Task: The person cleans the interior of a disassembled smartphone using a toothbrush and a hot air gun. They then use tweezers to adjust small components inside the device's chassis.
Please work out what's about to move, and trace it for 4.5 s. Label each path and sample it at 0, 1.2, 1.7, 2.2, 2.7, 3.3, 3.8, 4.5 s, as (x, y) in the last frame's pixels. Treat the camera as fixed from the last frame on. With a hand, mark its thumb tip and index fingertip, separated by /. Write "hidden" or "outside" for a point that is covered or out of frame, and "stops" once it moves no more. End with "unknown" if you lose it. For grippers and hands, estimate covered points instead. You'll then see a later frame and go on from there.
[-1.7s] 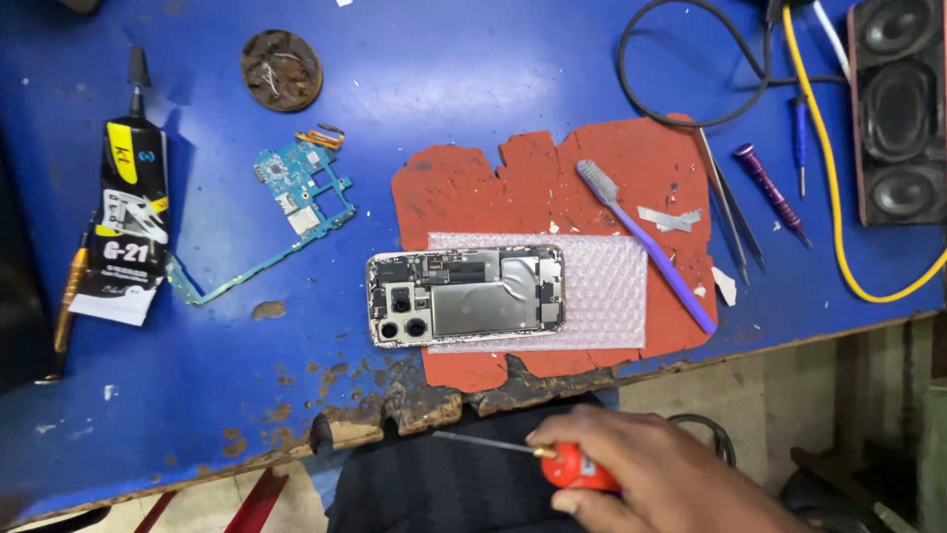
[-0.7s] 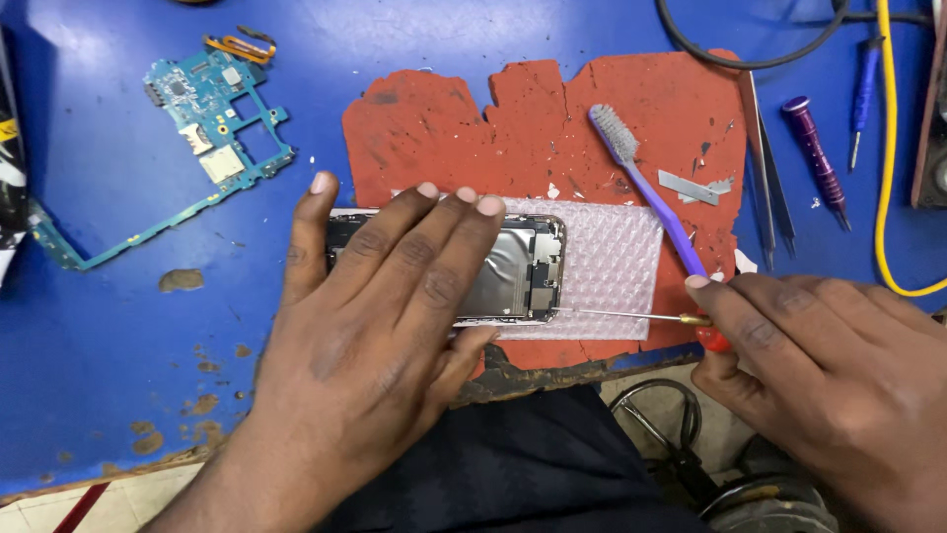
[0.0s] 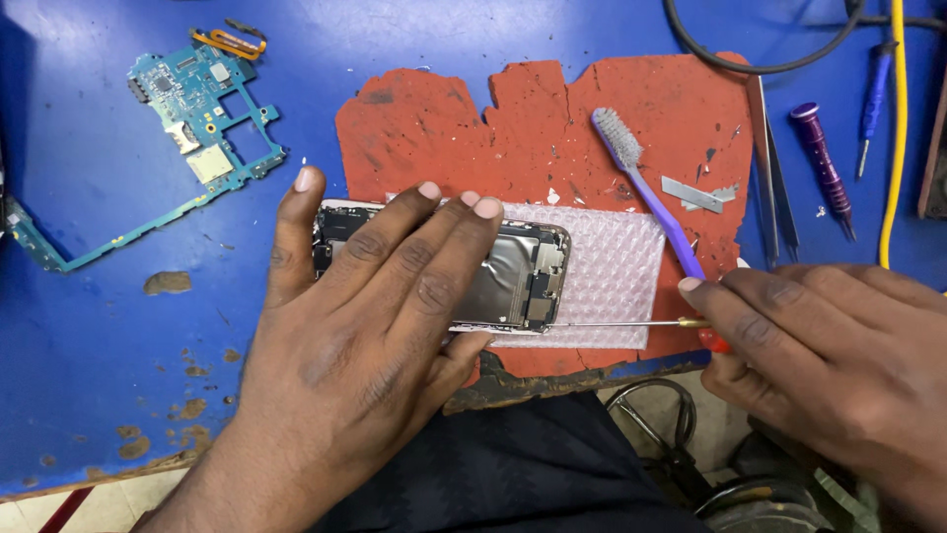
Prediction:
opened smartphone chassis: (441, 269) (470, 249) (474, 247) (474, 247) (477, 246) (482, 249) (458, 262) (457, 271)
red rotary tool with thin metal shaft: (721, 341) (690, 357) (685, 365) (683, 366) (683, 367) (680, 374) (679, 404) (673, 400)
purple toothbrush: (656, 204) (689, 194) stops
left hand: (486, 336)/(479, 210) (417, 321)/(501, 228) (425, 324)/(498, 227) (426, 315)/(497, 228) (433, 322)/(500, 226) (436, 327)/(506, 229) (456, 364)/(502, 214) (468, 365)/(505, 217)
right hand: (721, 358)/(701, 282) (684, 357)/(675, 308) (688, 370)/(672, 310) (682, 377)/(663, 308) (681, 381)/(657, 308) (689, 399)/(659, 319) (670, 427)/(667, 337) (669, 413)/(658, 333)

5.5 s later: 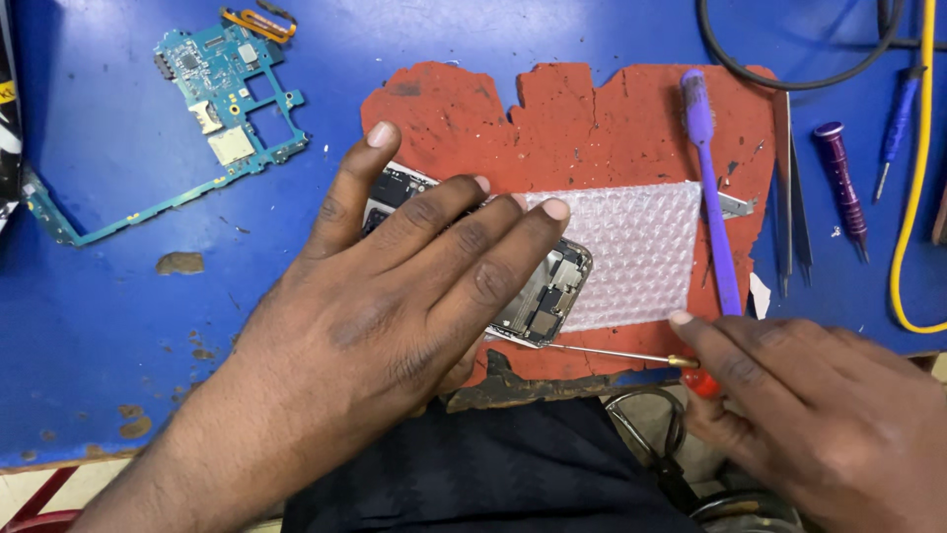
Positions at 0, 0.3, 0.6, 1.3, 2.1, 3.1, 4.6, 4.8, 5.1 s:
opened smartphone chassis: (471, 258) (474, 259) (476, 256) (476, 265) (496, 280) (502, 279) (498, 282) stops
red rotary tool with thin metal shaft: (704, 382) (722, 363) (718, 362) (725, 355) (670, 385) (674, 382) (670, 389) (667, 391) (661, 393)
left hand: (479, 357)/(550, 213) (474, 322)/(548, 220) (477, 327)/(553, 216) (471, 332)/(561, 230) (514, 354)/(611, 291) (524, 348)/(617, 295) (518, 350)/(603, 296) stops
right hand: (695, 408)/(690, 322) (724, 366)/(699, 299) (719, 371)/(689, 303) (730, 369)/(684, 285) (674, 403)/(628, 337) (684, 415)/(651, 330) (680, 417)/(636, 334) (675, 418)/(634, 340) (656, 419)/(628, 341)

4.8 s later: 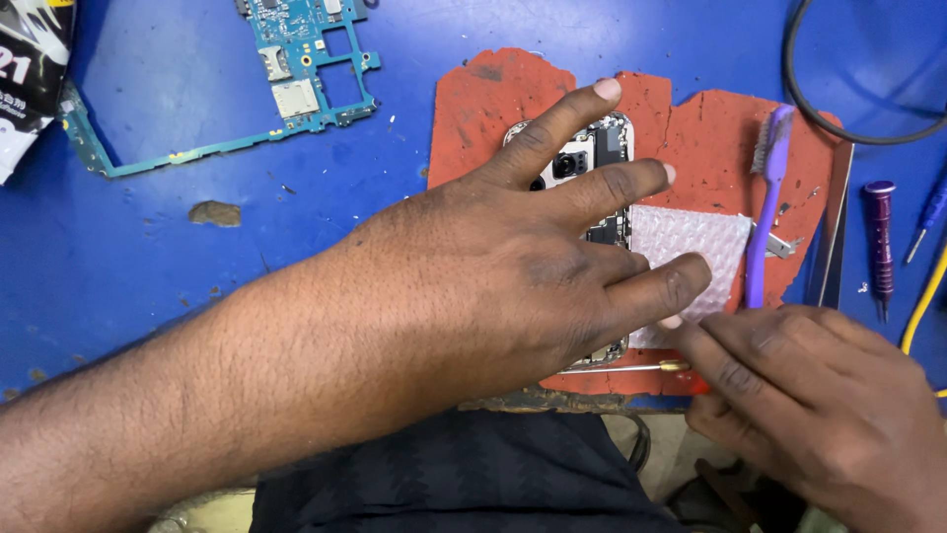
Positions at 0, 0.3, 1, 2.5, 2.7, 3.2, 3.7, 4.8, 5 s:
red rotary tool with thin metal shaft: (701, 382) (696, 383) (688, 395) (698, 410) (691, 410) (729, 375) (725, 378) (730, 373) (715, 376)
left hand: (583, 313)/(699, 263) (593, 313)/(697, 263) (592, 313)/(694, 251) (600, 306)/(696, 238) (601, 309)/(697, 237) (589, 304)/(700, 257) (590, 311)/(697, 256) (605, 309)/(689, 258) (610, 310)/(691, 256)
right hand: (700, 410)/(680, 326) (683, 408)/(674, 326) (693, 411)/(672, 329) (707, 428)/(689, 343) (693, 433)/(682, 340) (735, 400)/(711, 312) (727, 412)/(701, 312) (738, 396)/(711, 317) (729, 400)/(695, 322)

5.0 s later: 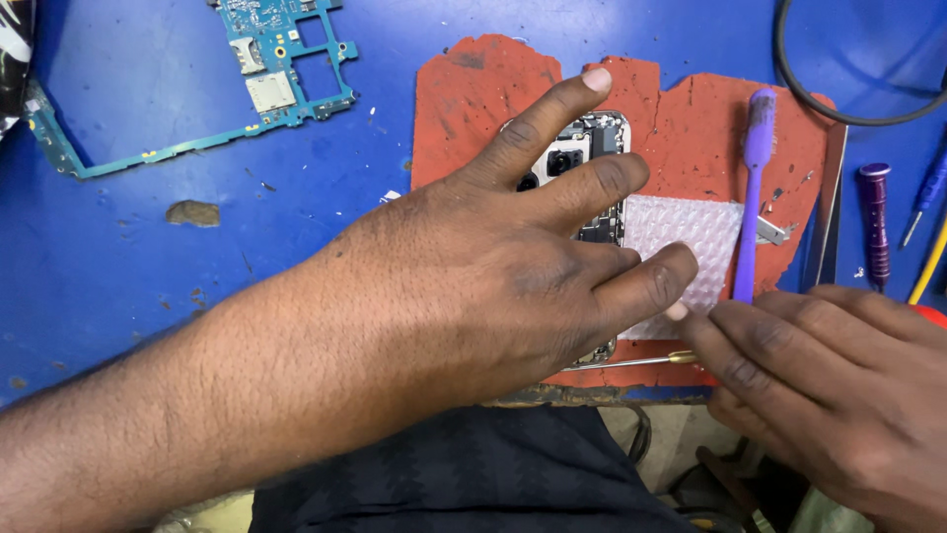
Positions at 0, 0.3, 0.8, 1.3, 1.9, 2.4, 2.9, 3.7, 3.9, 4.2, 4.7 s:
opened smartphone chassis: (567, 237) (569, 237) (567, 239) (569, 234) (566, 233) (561, 214) (597, 236) (620, 241) (601, 244) (561, 235) (551, 235)
red rotary tool with thin metal shaft: (715, 373) (736, 377) (708, 377) (719, 380) (758, 369) (810, 361) (744, 351) (733, 326) (768, 318) (750, 313) (732, 307)
left hand: (601, 315)/(682, 256) (601, 317)/(678, 253) (594, 320)/(670, 253) (584, 317)/(671, 252) (576, 321)/(670, 242) (528, 289)/(692, 166) (559, 322)/(707, 174) (573, 322)/(724, 183) (553, 320)/(706, 185) (541, 314)/(627, 218) (530, 324)/(600, 249)
right hand: (730, 396)/(691, 318) (747, 399)/(716, 319) (717, 394)/(685, 319) (724, 409)/(694, 320) (773, 386)/(735, 299) (769, 377)/(830, 279) (710, 356)/(769, 283) (694, 343)/(767, 258) (737, 331)/(803, 245) (723, 330)/(774, 247) (714, 324)/(756, 243)

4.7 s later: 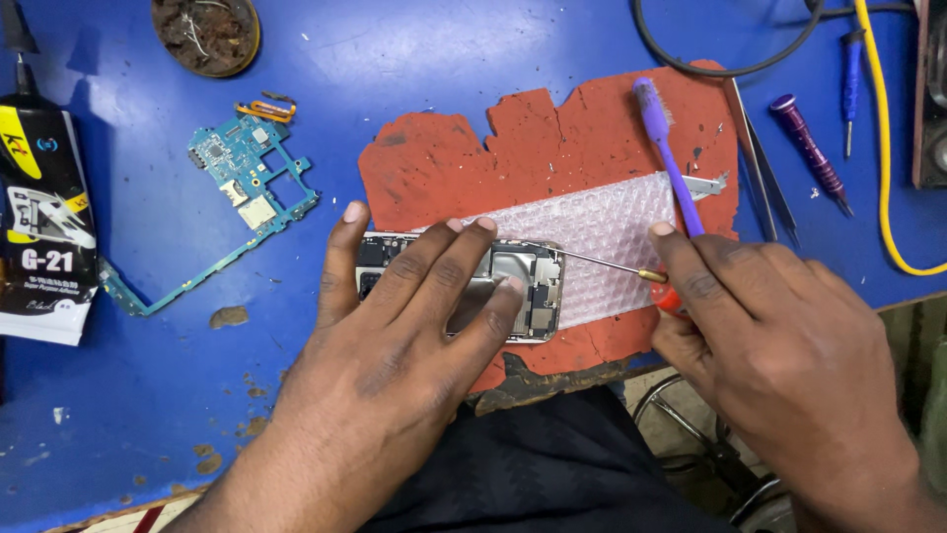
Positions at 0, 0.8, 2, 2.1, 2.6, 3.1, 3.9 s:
red rotary tool with thin metal shaft: (670, 298) (647, 298) (619, 289) (619, 289) (607, 288) (598, 286) (594, 287)
left hand: (465, 359)/(498, 288) (476, 372)/(501, 302) (469, 364)/(513, 295) (471, 365)/(515, 297) (472, 364)/(514, 298) (475, 368)/(512, 296) (481, 366)/(518, 292)
right hand: (666, 316)/(667, 236) (642, 318)/(641, 234) (607, 322)/(611, 226) (607, 323)/(611, 224) (598, 322)/(599, 223) (590, 317)/(589, 222) (583, 320)/(583, 218)

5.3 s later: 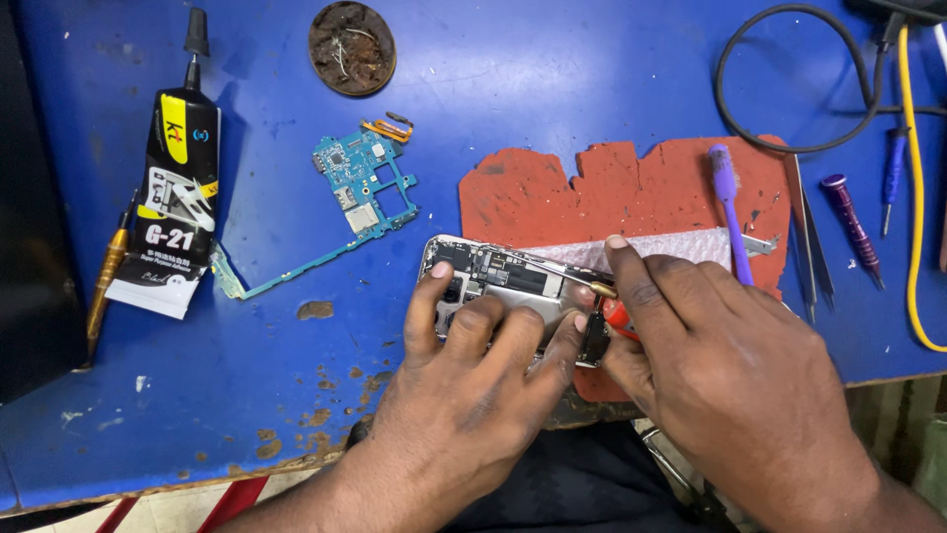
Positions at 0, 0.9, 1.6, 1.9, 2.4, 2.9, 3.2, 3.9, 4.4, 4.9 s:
opened smartphone chassis: (518, 301) (521, 304) (521, 303) (530, 302) (537, 303) (569, 303) (564, 298) (559, 294) stops
red rotary tool with thin metal shaft: (618, 315) (611, 314) (600, 302) (700, 294) (754, 324) (676, 321) (681, 319) (671, 304) (668, 302) (663, 292)
left hand: (525, 385)/(570, 314) (530, 385)/(572, 320) (535, 387)/(574, 322) (527, 391)/(579, 332) (463, 343)/(471, 200) (488, 360)/(484, 203) (485, 353)/(485, 196) stops
right hand: (605, 352)/(621, 246) (599, 341)/(611, 251) (590, 336)/(602, 236) (666, 315)/(692, 209) (712, 337)/(740, 240) (674, 332)/(684, 268) (683, 335)/(683, 264) (664, 324)/(673, 253) (664, 316)/(670, 248) (657, 320)/(664, 243)

